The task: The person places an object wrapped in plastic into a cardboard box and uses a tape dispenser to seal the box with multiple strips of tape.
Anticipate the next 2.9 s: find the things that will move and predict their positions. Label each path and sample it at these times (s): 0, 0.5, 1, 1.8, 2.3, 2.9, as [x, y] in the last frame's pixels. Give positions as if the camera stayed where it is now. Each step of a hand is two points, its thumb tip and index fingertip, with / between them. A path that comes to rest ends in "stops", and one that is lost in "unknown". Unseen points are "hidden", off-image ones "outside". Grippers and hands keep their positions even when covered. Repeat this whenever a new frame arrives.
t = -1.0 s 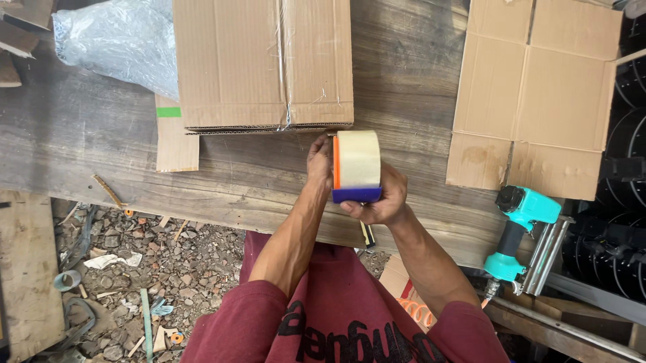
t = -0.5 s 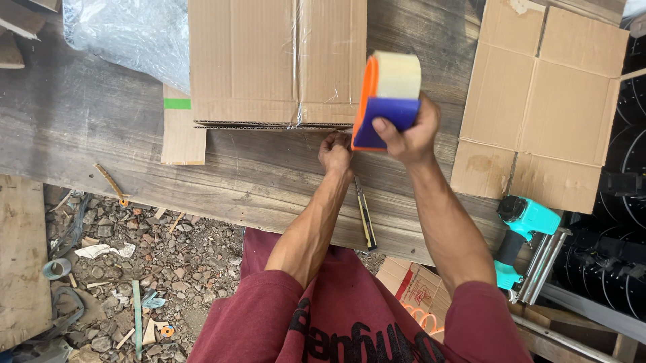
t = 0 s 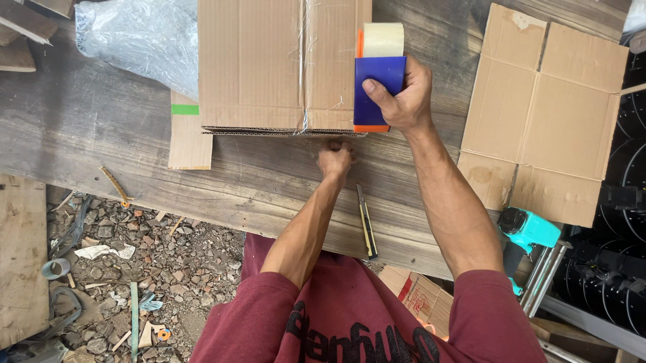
blue and orange tape dispenser: [380, 79] [380, 64] [378, 65] [362, 86] [363, 85] [364, 43]
taped cardboard box: [285, 52] [285, 52] [290, 46] [296, 52] [296, 55] [295, 40]
left hand: [348, 143]/[346, 145] [351, 146]/[340, 106] [354, 143]/[339, 106] [352, 158]/[332, 120] [357, 158]/[340, 88] [360, 149]/[338, 80]
right hand: [366, 81]/[375, 75] [372, 51]/[375, 46] [372, 43]/[374, 37] [346, 69]/[359, 68] [350, 63]/[361, 67] [355, 17]/[356, 16]

